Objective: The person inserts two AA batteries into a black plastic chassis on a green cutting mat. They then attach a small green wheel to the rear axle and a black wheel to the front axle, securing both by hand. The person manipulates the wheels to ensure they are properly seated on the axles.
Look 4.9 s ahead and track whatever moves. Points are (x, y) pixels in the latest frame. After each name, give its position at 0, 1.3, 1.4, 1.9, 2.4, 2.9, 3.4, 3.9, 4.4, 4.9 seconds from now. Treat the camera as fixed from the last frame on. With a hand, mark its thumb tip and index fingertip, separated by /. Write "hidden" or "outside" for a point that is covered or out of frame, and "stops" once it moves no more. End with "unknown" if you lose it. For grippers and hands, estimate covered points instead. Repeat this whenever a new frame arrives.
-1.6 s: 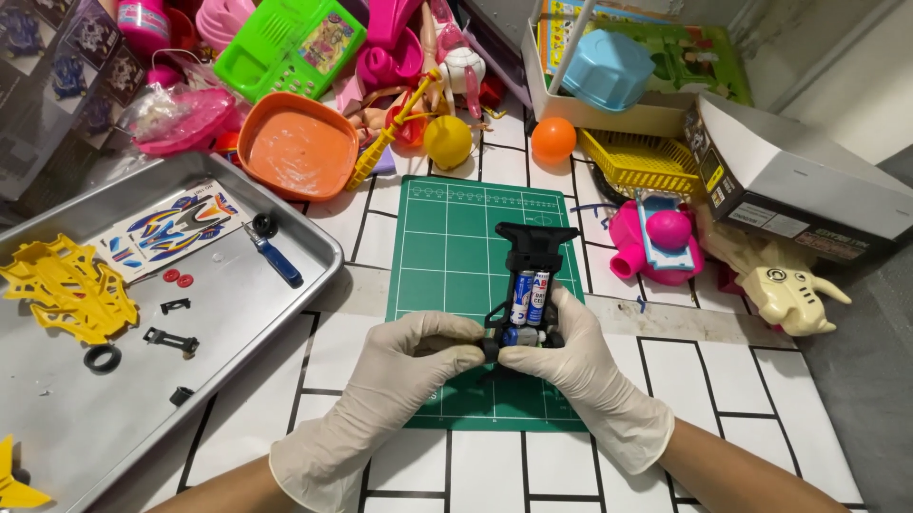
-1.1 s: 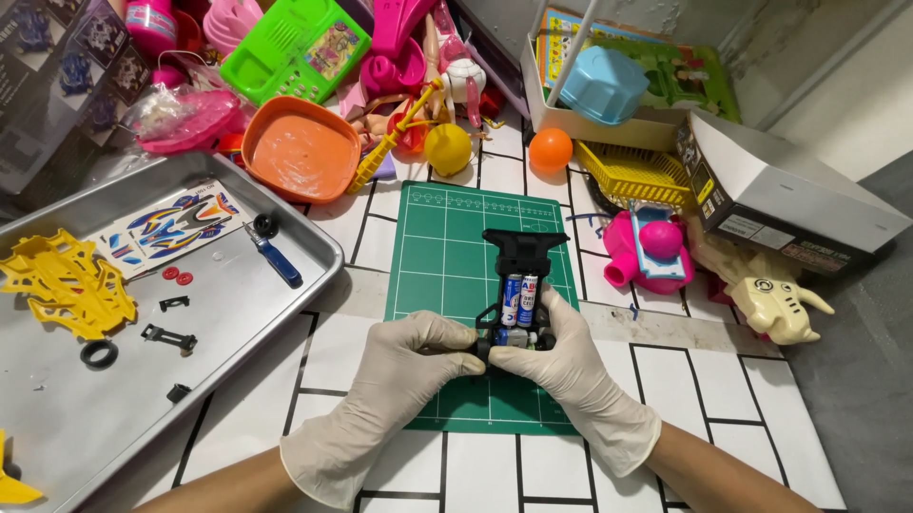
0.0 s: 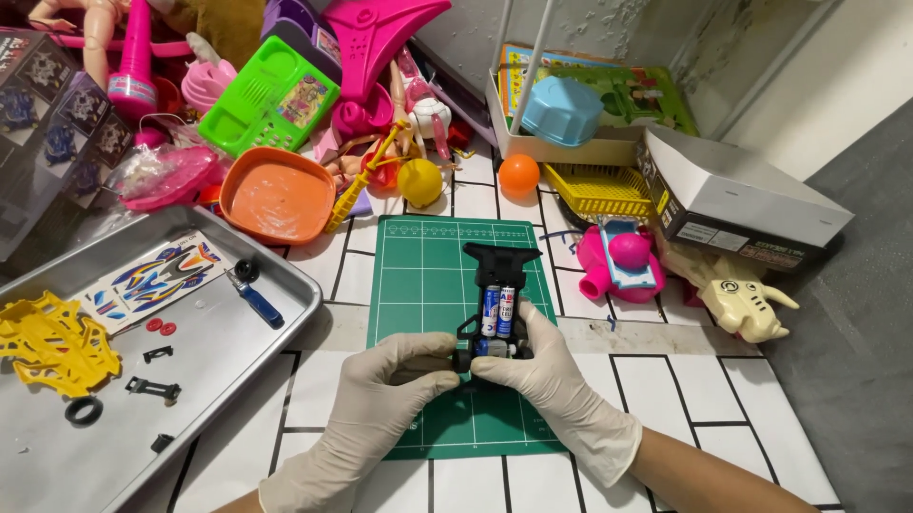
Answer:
black toy car chassis: (496, 316) (491, 321) (491, 320) (491, 322) (491, 322) (491, 326) (462, 352) (448, 360) (458, 372) (453, 365)
blue and white AA battery: (506, 312) (506, 312) (506, 312) (506, 312) (506, 312) (506, 312) (506, 312) (506, 312) (467, 357) (490, 352)
left hand: (458, 384)/(450, 343) (460, 378)/(450, 359) (462, 376)/(453, 364) (461, 386)/(448, 358) (460, 386)/(450, 360) (460, 387)/(450, 362) (452, 355)/(461, 322) (443, 356)/(449, 342) (451, 368)/(457, 351) (450, 361)/(457, 364)
right hand: (471, 362)/(485, 311) (465, 366)/(480, 314) (467, 364)/(481, 312) (466, 364)/(481, 314) (466, 367)/(482, 317) (464, 370)/(480, 318) (447, 401)/(449, 334) (464, 366)/(476, 330) (451, 373)/(461, 324) (497, 330)/(486, 309)

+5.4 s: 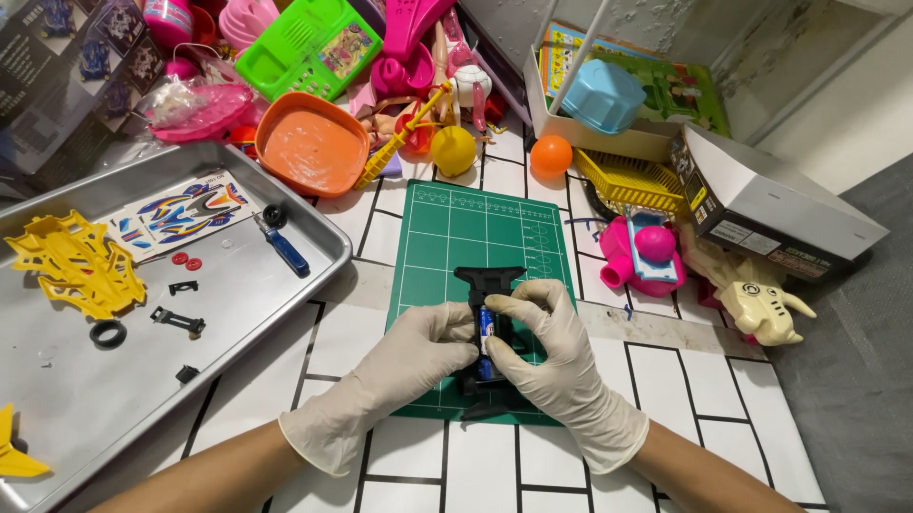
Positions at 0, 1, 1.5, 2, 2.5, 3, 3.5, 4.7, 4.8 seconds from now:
black toy car chassis: (489, 339) (478, 282) (496, 321) (487, 343) (478, 271) (485, 261) (463, 264) (457, 322) (457, 322)
blue and white AA battery: (486, 331) hidden hidden (308, 271) stops
thin metal axle: hidden hidden hidden hidden hidden hidden (126, 228) (212, 233) hidden
colorful sticker sheet: (183, 214) (183, 214) (183, 214) (183, 214) (183, 214) (162, 204) (128, 213) (184, 203) (184, 203)
left hand: (473, 354)/(505, 320) (452, 324)/(471, 312) (433, 296)/(444, 264) (456, 317)/(462, 296) (416, 323)/(431, 293) (301, 350)/(324, 320) (403, 359)/(443, 326) outside/(40, 392) outside/(33, 419)
right hand: (492, 336)/(492, 297) (275, 289)/(255, 288) (241, 272)/(230, 275) (214, 253)/(197, 251) (167, 260)/(168, 259) (183, 249)/(187, 238) (165, 226)/(156, 220) (242, 238)/(209, 238) (288, 255)/(268, 266)

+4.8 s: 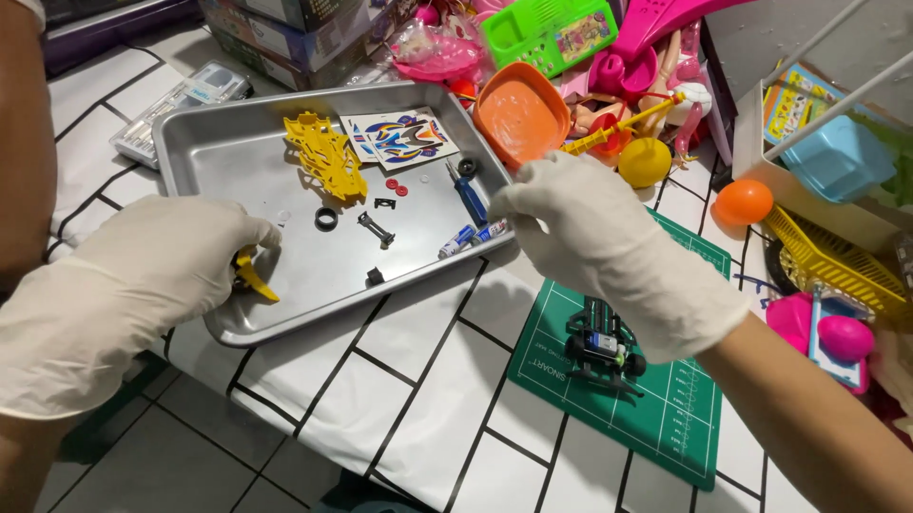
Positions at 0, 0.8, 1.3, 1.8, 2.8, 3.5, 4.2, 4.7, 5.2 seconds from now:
small black wheel hub: (242, 256) (633, 331) (672, 294) (674, 297) (676, 305) (675, 304) (665, 311) (677, 308) (676, 323)
yellow plastic wing: (251, 276) (301, 266) stops
left hand: (204, 271)/(269, 270) (617, 350)/(642, 328) (679, 318)/(681, 282) (667, 307)/(685, 284) (669, 314)/(687, 293) (668, 314)/(684, 291) (657, 319)/(682, 306) (665, 314)/(691, 301) (662, 326)/(685, 315)
right hand: (510, 214)/(485, 217) (726, 335)/(709, 317) (695, 325)/(704, 298) (683, 325)/(677, 308) (679, 328)/(668, 313) (677, 328)/(669, 312) (674, 332)/(664, 316) (688, 325)/(672, 312) (668, 327)/(665, 325)

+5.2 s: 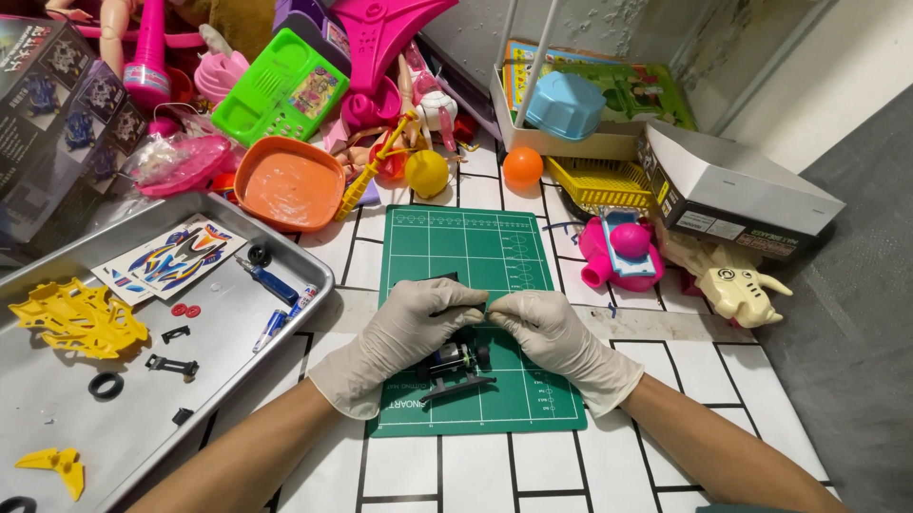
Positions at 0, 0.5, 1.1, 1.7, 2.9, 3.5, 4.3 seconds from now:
left hand: (479, 312)/(489, 294) (485, 325)/(493, 308) (489, 321)/(491, 302) (487, 325)/(503, 308) (489, 313)/(487, 314) (483, 317)/(489, 289) (487, 316)/(492, 308)

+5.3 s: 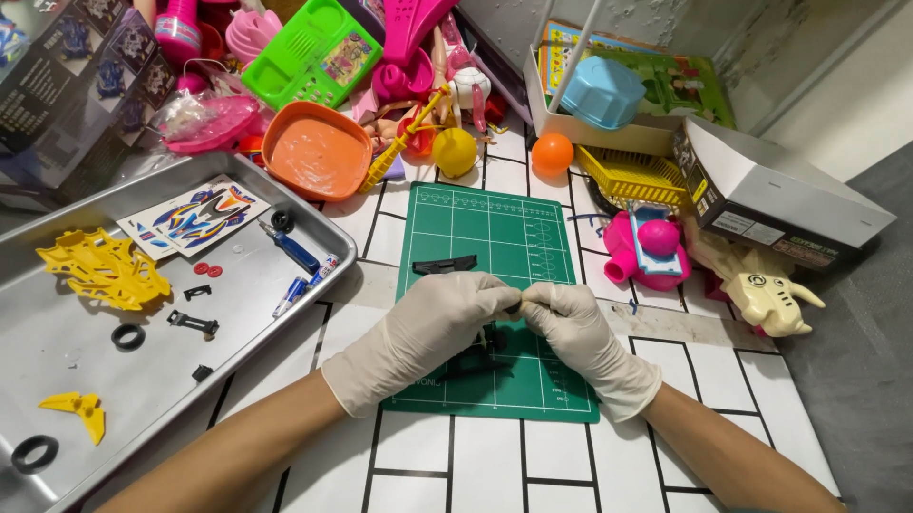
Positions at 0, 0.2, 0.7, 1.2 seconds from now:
small black wheel hub: (515, 305) (514, 304) (510, 301) (514, 285)
left hand: (503, 307)/(523, 293) (503, 314)/(513, 300) (485, 294)/(483, 300) (190, 318)/(131, 334)

